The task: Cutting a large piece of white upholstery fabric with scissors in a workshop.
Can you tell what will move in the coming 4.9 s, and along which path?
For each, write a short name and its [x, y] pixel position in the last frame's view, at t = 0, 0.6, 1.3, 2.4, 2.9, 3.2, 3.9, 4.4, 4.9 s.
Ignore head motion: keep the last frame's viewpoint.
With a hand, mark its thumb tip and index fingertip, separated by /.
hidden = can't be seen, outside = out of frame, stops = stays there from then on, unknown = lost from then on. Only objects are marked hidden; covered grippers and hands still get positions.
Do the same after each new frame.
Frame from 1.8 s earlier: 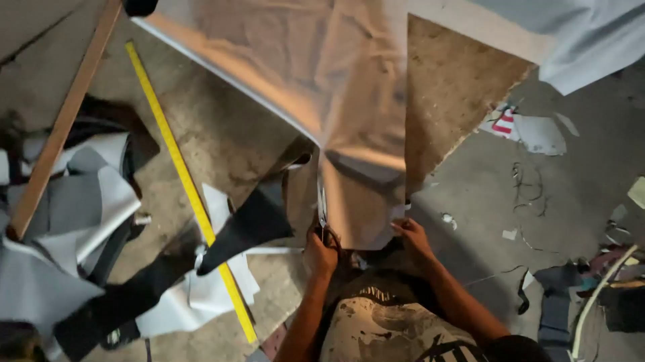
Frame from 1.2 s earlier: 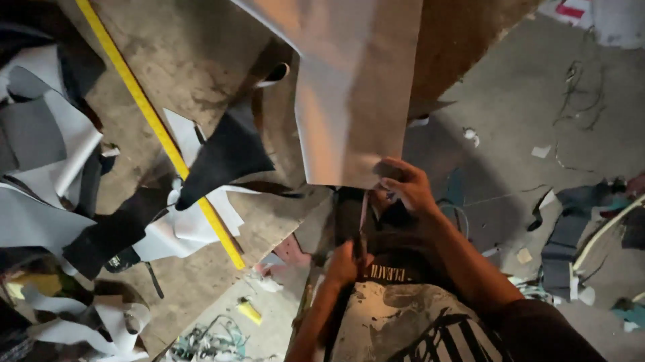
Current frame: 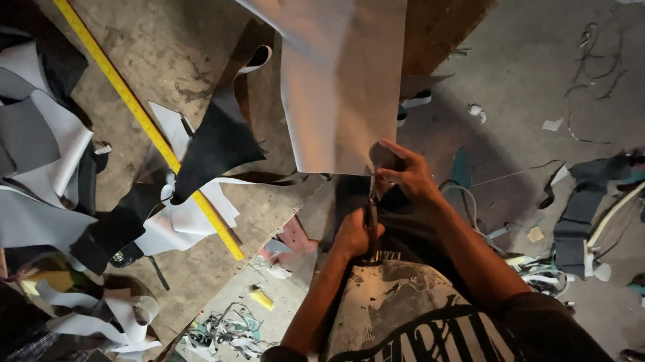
metal scissors: [371, 206] [373, 203] [373, 182] [372, 161] [372, 155] [373, 150] [375, 140] [377, 125] [377, 111]
large white fabric sheet: [338, 70] [337, 59] [325, 29] outside outside outside outside outside outside
left hand: [385, 228]/[373, 229] [380, 227]/[372, 223] [382, 206]/[377, 206] [389, 180]/[382, 184] [381, 181]/[380, 179] [379, 179]/[376, 177] [382, 165]/[374, 175] [385, 155]/[376, 162] [386, 139]/[380, 149]
right hand: [379, 175]/[386, 138] [381, 170]/[389, 137] [380, 170]/[387, 135] [382, 169]/[386, 133] [389, 115]/[405, 74] [379, 92]/[400, 41] [383, 120]/[388, 77] [377, 115]/[385, 74] [396, 107]/[396, 67]

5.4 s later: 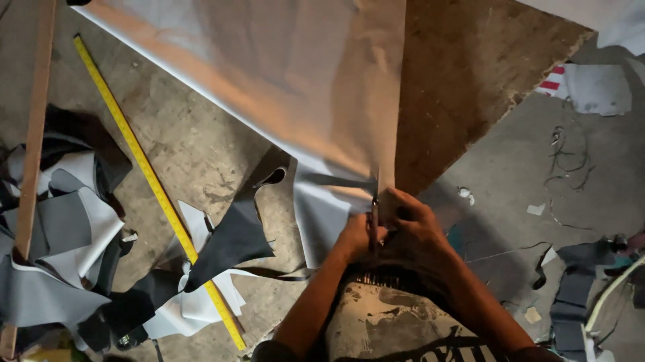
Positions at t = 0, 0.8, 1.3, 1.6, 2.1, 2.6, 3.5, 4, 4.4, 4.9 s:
metal scissors: [375, 206] [371, 189] [372, 177] [371, 167] [372, 146] [374, 131] [381, 110] [378, 106] [373, 109] [363, 130]
large white fabric sheet: [297, 85] [289, 74] [286, 56] [279, 49] [278, 37] [273, 29] [273, 34] [272, 29] [268, 0] [266, 12]
narrow fabric strip with black backing: hidden hidden [384, 184] [386, 182] [388, 178] [392, 180] [401, 183] [396, 180] [394, 169] [396, 156]
left hand: [385, 235]/[378, 237] [388, 214]/[379, 221] [385, 200]/[380, 203] [378, 191]/[377, 196] [379, 172]/[375, 174] [381, 158]/[378, 159] [389, 132]/[384, 133] [385, 127]/[387, 127] [384, 142]/[378, 136] [363, 162]/[358, 164]
right hand: [387, 224]/[386, 191] [388, 229]/[388, 197] [391, 231]/[388, 200] [392, 231]/[389, 204] [394, 231]/[390, 206] [397, 238]/[395, 208] [405, 248]/[407, 220] [424, 177]/[430, 155] [375, 70]/[387, 66] [380, 72]/[399, 60]

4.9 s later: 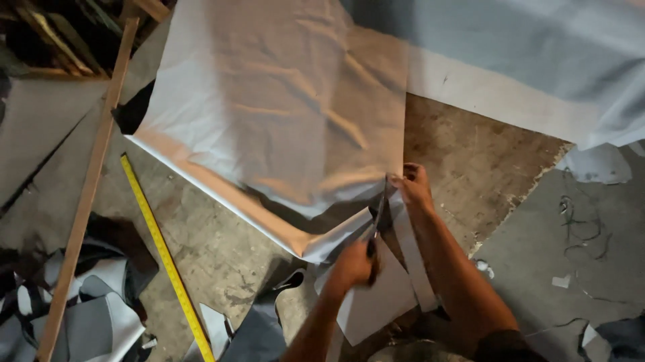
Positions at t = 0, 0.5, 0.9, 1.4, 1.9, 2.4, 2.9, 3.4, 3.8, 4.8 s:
metal scissors: [377, 229] [323, 256] [309, 353] [362, 320] [367, 318] [373, 312] [378, 303] [387, 283] [397, 275] [423, 250]
large white fabric sheet: [287, 136] [287, 148] [289, 191] [301, 193] [303, 191] [299, 194] [307, 186] [315, 185] [319, 181] [330, 169]
narrow fabric strip with black backing: [411, 251] [418, 257] [402, 289] [383, 326] [383, 322] [387, 317] [387, 311] [394, 304] [399, 303] [414, 301]
left hand: [380, 261]/[374, 261] [316, 275]/[317, 269] [313, 359]/[318, 342] [363, 354]/[365, 343] [369, 354]/[368, 347] [371, 346]/[369, 343] [387, 337]/[373, 338] [395, 317]/[375, 321] [401, 300]/[387, 308] [429, 268]/[422, 273]
right hand: [389, 175]/[405, 163] [407, 215]/[394, 211] [383, 291]/[387, 277] [387, 302]/[395, 280] [387, 309]/[402, 274] [388, 315]/[402, 283] [390, 321]/[403, 289] [394, 334]/[402, 295] [398, 334]/[406, 297] [411, 343]/[417, 310]

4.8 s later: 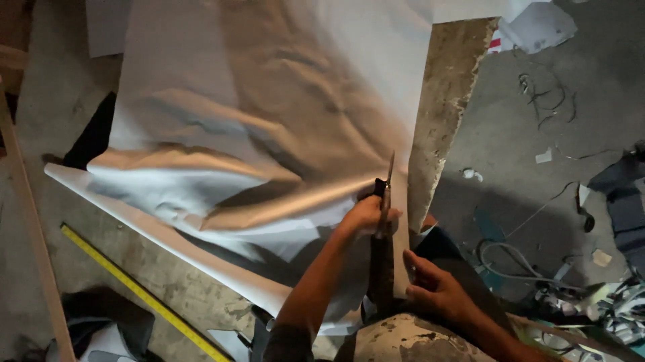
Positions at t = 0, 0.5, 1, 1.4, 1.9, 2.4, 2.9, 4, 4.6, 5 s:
metal scissors: [387, 196] [398, 175] [398, 166] [397, 166] [409, 151] [422, 126] [431, 107] [453, 58] [472, 25] [477, 9]
large white fabric sheet: [262, 156] [267, 149] [270, 147] [277, 121] [284, 110] [285, 93] [293, 80] [297, 51] [317, 18] [315, 17]
narrow fabric strip with black backing: [401, 246] [413, 239] [421, 196] [422, 165] [426, 138] [436, 126] [443, 118] [465, 90] [484, 71] [486, 71]
left hand: [399, 211]/[395, 219] [409, 196]/[408, 201] [412, 186]/[400, 189] [415, 192]/[403, 195] [425, 177]/[414, 179] [440, 152]/[429, 160] [449, 131]/[431, 138] [476, 83]/[451, 97] [477, 45]/[467, 53] [477, 37]/[470, 33]
right hand: [409, 289]/[407, 254] [420, 287]/[419, 252] [430, 207]/[453, 177] [412, 131]/[417, 101] [423, 141]/[428, 108] [435, 136]/[441, 103] [444, 137]/[448, 102] [462, 126]/[470, 89] [485, 103]/[489, 75] [484, 109]/[489, 81]

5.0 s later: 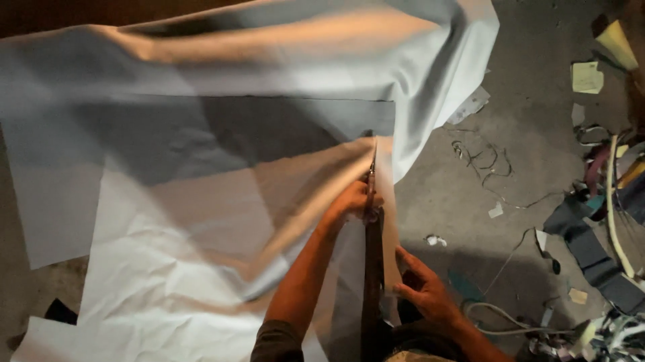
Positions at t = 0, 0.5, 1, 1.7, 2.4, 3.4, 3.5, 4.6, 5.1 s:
metal scissors: [372, 181] [377, 158] [379, 142] [380, 135] [379, 357] outside outside hidden hidden
large white fabric sheet: [227, 231] [231, 224] [233, 215] [223, 223] [223, 223] [223, 223] [223, 223] [252, 297] [236, 313]
narrow fabric strip with black backing: [390, 241] [395, 234] [397, 224] [399, 219] [403, 327] outside [396, 352] hidden hidden
left hand: [378, 203]/[371, 203] [381, 183]/[376, 183] [386, 163]/[382, 167] [387, 154]/[384, 158] outside/[388, 357] outside outside unknown
right hand: [393, 286]/[396, 248] [398, 284]/[401, 246] [402, 284]/[406, 247] [410, 293]/[412, 257] [434, 339]/[425, 329] [418, 352]/[422, 347] [416, 338]/[423, 345] [292, 157]/[297, 134] [304, 161]/[301, 141]

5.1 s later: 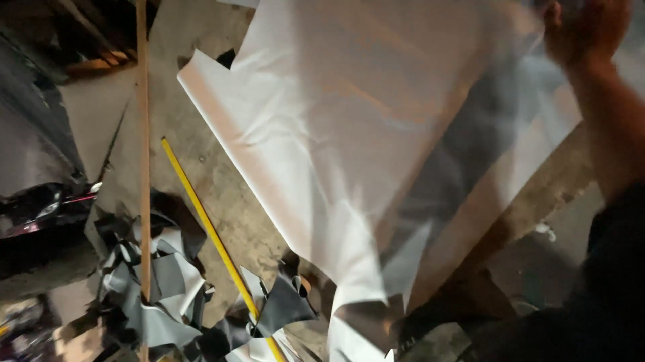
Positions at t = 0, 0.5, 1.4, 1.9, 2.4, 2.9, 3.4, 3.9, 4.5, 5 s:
metal scissors: hidden [289, 327] outside outside outside outside outside outside outside outside
large white fabric sheet: [353, 146] [342, 197] [356, 261] [353, 289] [340, 286] [331, 300] [328, 311] [327, 308] [324, 279] [324, 257]
right hand: [558, 15]/outside [454, 303]/[458, 294] [354, 357]/[354, 349] outside outside outside outside outside outside outside

